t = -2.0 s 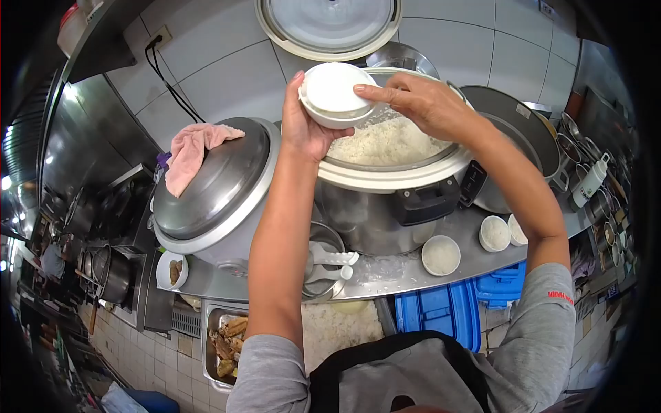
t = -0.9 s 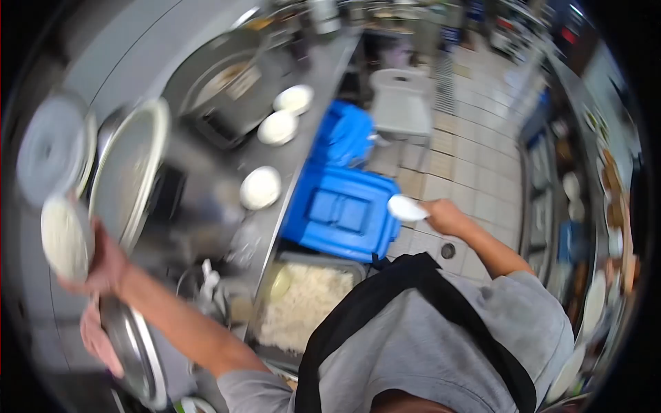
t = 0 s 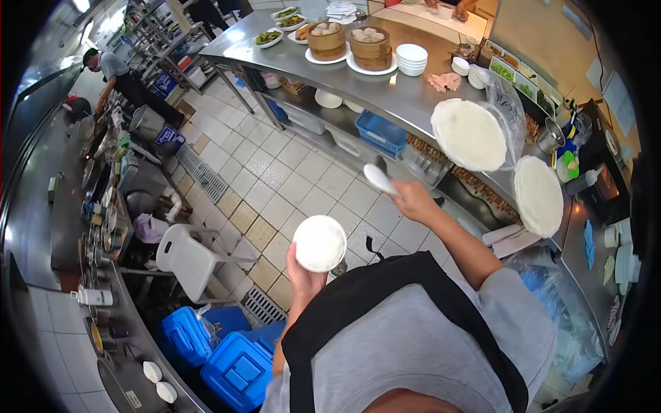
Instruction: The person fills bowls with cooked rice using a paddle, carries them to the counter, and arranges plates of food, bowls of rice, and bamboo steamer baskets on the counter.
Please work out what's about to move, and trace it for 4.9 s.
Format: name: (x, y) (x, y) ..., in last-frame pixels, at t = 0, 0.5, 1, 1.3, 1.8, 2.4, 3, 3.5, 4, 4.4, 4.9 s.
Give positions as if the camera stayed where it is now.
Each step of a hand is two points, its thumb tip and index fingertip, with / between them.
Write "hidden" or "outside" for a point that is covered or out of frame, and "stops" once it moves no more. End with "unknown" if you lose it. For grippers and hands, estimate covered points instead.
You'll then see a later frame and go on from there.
white rice bowl: (319, 244) (388, 96) (419, 66) (419, 66) hidden hidden hidden hidden hidden hidden hidden
white rice paddle: (381, 181) (439, 61) (422, 43) (429, 41) (340, 43) (172, 333) (161, 386) (164, 399) (123, 410) outside outside
stack of white bowls: (411, 59) (411, 59) (411, 57) (418, 56) (345, 78) (204, 350) (177, 400) outside stops
left hand: (293, 244)/(314, 229) (372, 87)/(383, 93) (401, 71)/(401, 76) (411, 54)/(399, 60) (329, 79)/(317, 82) (201, 374)/(203, 369) (176, 410)/(175, 411) outside outside unknown
right hand: (391, 194)/(389, 190) (430, 72)/(429, 68) (420, 56)/(425, 62) (429, 61)/(427, 60) (350, 68)/(345, 65) (197, 341)/(198, 341) (174, 392)/(172, 390) (170, 404)/(169, 401) (130, 409)/(130, 408) outside outside

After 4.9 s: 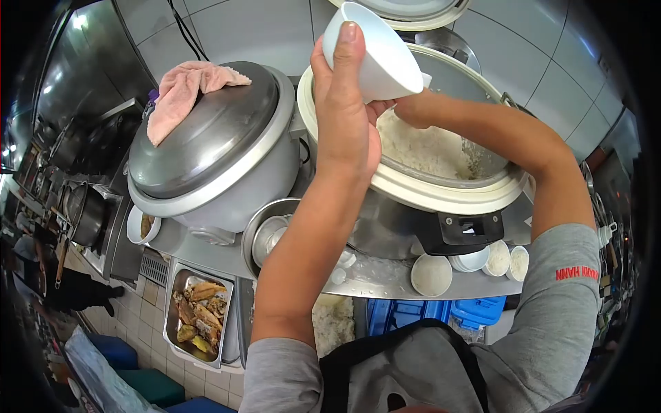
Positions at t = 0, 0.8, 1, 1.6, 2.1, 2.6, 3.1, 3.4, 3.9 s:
white rice paddle: (423, 81) (459, 87) (432, 45) (436, 88) (436, 119) (402, 59) (392, 90) (413, 153) (437, 38)
white rice bowl: (372, 57) (382, 65) (399, 75) (378, 59) (354, 54) (367, 62) (369, 54) (369, 52) (380, 62)
left hand: (338, 30)/(361, 34) (381, 33)/(353, 38) (384, 31)/(378, 49) (343, 24)/(364, 38) (319, 33)/(325, 35) (352, 29)/(338, 45) (340, 28)/(330, 37) (333, 30)/(328, 38) (346, 28)/(352, 40)
right hand: (403, 105)/(398, 103) (491, 91)/(498, 93) (468, 32)/(461, 22) (410, 163)/(408, 159) (456, 114)/(466, 120) (431, 64)/(399, 39) (382, 138)/(374, 139) (421, 153)/(407, 152) (471, 53)/(464, 52)

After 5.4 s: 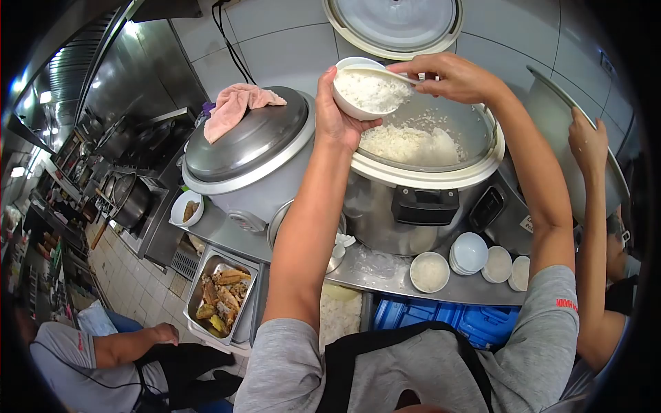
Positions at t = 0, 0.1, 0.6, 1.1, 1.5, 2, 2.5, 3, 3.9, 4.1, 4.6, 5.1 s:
white rice paddle: (386, 74) (392, 57) (385, 82) (412, 30) outside (472, 29) (487, 53) (511, 108) (339, 223) (339, 223) hidden hidden
white rice bowl: (365, 90) (361, 88) (345, 81) (354, 86) (369, 87) (371, 91) (344, 80) (253, 290) (356, 334) (383, 317) (409, 308) outside
white rice bowl: (430, 273) (430, 273) (430, 273) (430, 273) (430, 273) (430, 273) (430, 273) (430, 273) (430, 273) (430, 273) (425, 280) outside
round rice cooker lid: (393, 21) (393, 21) (393, 21) (393, 21) (393, 21) (383, 9) (390, 17) (420, 113) (400, 141) (397, 145) (397, 145) hidden
right hand: (421, 85)/(390, 65) (425, 89)/(398, 65) (392, 105)/(383, 79) (435, 47)/(428, 33) (473, 7)/(479, 3) (468, 6)/(466, 10) outside (517, 101)/(502, 74) (358, 303)/(366, 300) (441, 299)/(442, 299) (445, 272)/(435, 269) outside

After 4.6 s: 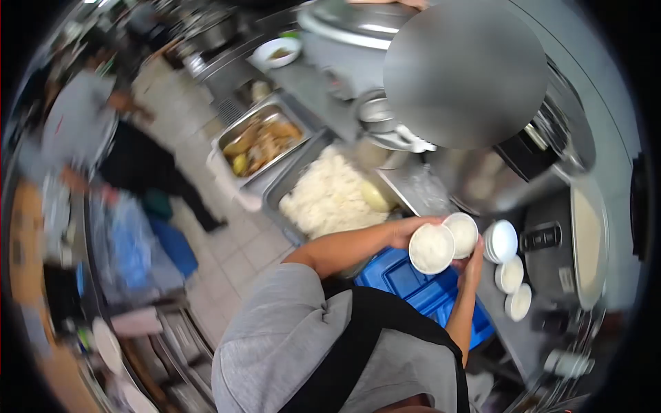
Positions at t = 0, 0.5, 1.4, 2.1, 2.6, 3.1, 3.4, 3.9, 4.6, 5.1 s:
white rice bowl: (432, 249) (284, 374) outside outside outside outside stops
white rice bowl: (460, 234) (290, 324) outside outside stops
white rice bowl: (509, 274) (509, 274) (509, 274) (509, 274) (509, 274) (509, 274) (509, 274) (509, 274) (515, 284) (349, 393)
white rice bowl: (518, 301) (518, 301) (518, 301) (518, 301) (518, 301) (518, 301) (518, 301) (519, 299) (523, 322) (515, 307)
left hand: (439, 221)/(449, 224) (256, 365)/(267, 333) outside outside outside outside outside (471, 349)/(489, 323) (511, 303)/(524, 273) (355, 410)/(348, 391)
right hand: (483, 238)/(472, 231) (297, 316)/(287, 298) outside outside outside (307, 410)/(308, 405) (413, 400)/(417, 393) (509, 318)/(533, 298) (517, 339)/(533, 313) (508, 320)/(521, 299)

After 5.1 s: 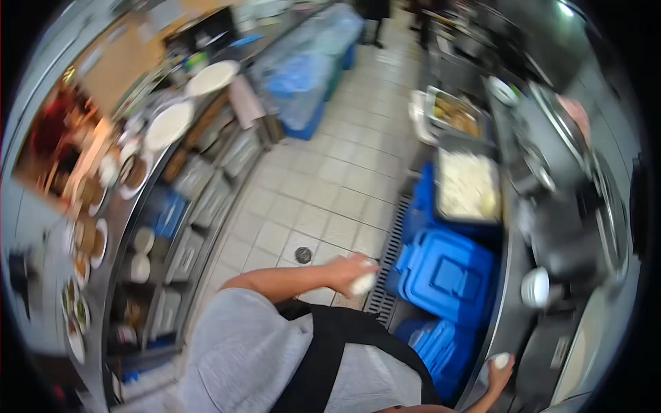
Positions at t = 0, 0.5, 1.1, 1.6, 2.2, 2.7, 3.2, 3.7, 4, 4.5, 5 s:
white rice bowl: (362, 279) (141, 233) (109, 204) (104, 210) stops
white rice bowl: (501, 361) (272, 189) (105, 168) (111, 184) stops
brown sauce squeeze bottle: (120, 118) (120, 118) (120, 118) (120, 118) (111, 112) (82, 178) (84, 170) (91, 181) (98, 174) (125, 139) (138, 153)
bamboo steamer basket with dumplings: (85, 189) (85, 189) (85, 189) (85, 189) (85, 189) (85, 189) (85, 189) (71, 207) (79, 194) (87, 189) (86, 188)
left hand: (349, 296)/(378, 268) (144, 240)/(125, 220) (114, 199)/(95, 198) (100, 201)/(92, 218) (69, 198)/(67, 201) (76, 202)/(79, 204) (79, 200)/(81, 203) (66, 217)/(68, 220) (73, 203)/(75, 205) (79, 196)/(82, 198) (76, 196)/(79, 199)
right hand: (491, 364)/(512, 354) (263, 203)/(268, 175) (106, 170)/(96, 163) (107, 171)/(96, 171) (108, 119)/(112, 111) (82, 172)/(81, 170) (82, 174)/(82, 167) (91, 180)/(90, 177) (95, 174)/(95, 170) (119, 142)/(115, 139) (132, 153)/(128, 146)

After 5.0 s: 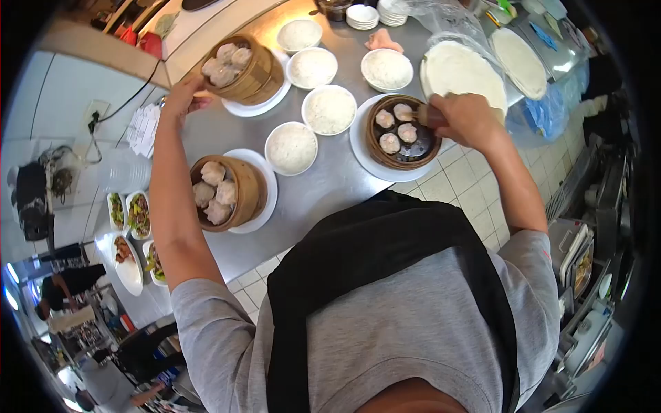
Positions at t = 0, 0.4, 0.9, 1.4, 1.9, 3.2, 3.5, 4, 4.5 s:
brown sauce squeeze bottle: (432, 116) (410, 119) (222, 166) (227, 143) (235, 155) outside outside outside hidden
bamboo steamer basket with dumplings: (218, 192) (218, 192) (214, 195) (202, 202) (188, 269) (215, 196) stops
metal tongs: hidden hidden hidden hidden hidden hidden outside outside (310, 55)
left hand: (200, 76)/(204, 79) (155, 185)/(155, 178) (194, 219)/(195, 210) (180, 230)/(186, 225) (178, 296)/(181, 287) (194, 222)/(183, 215) (199, 231)/(183, 234) (262, 251)/(240, 257) (271, 266)/(252, 266)
right hand: (445, 133)/(439, 106) (412, 144)/(396, 110) (221, 175)/(210, 169) (227, 172)/(211, 149) (237, 169)/(228, 160) outside outside outside (381, 41)/(330, 33)

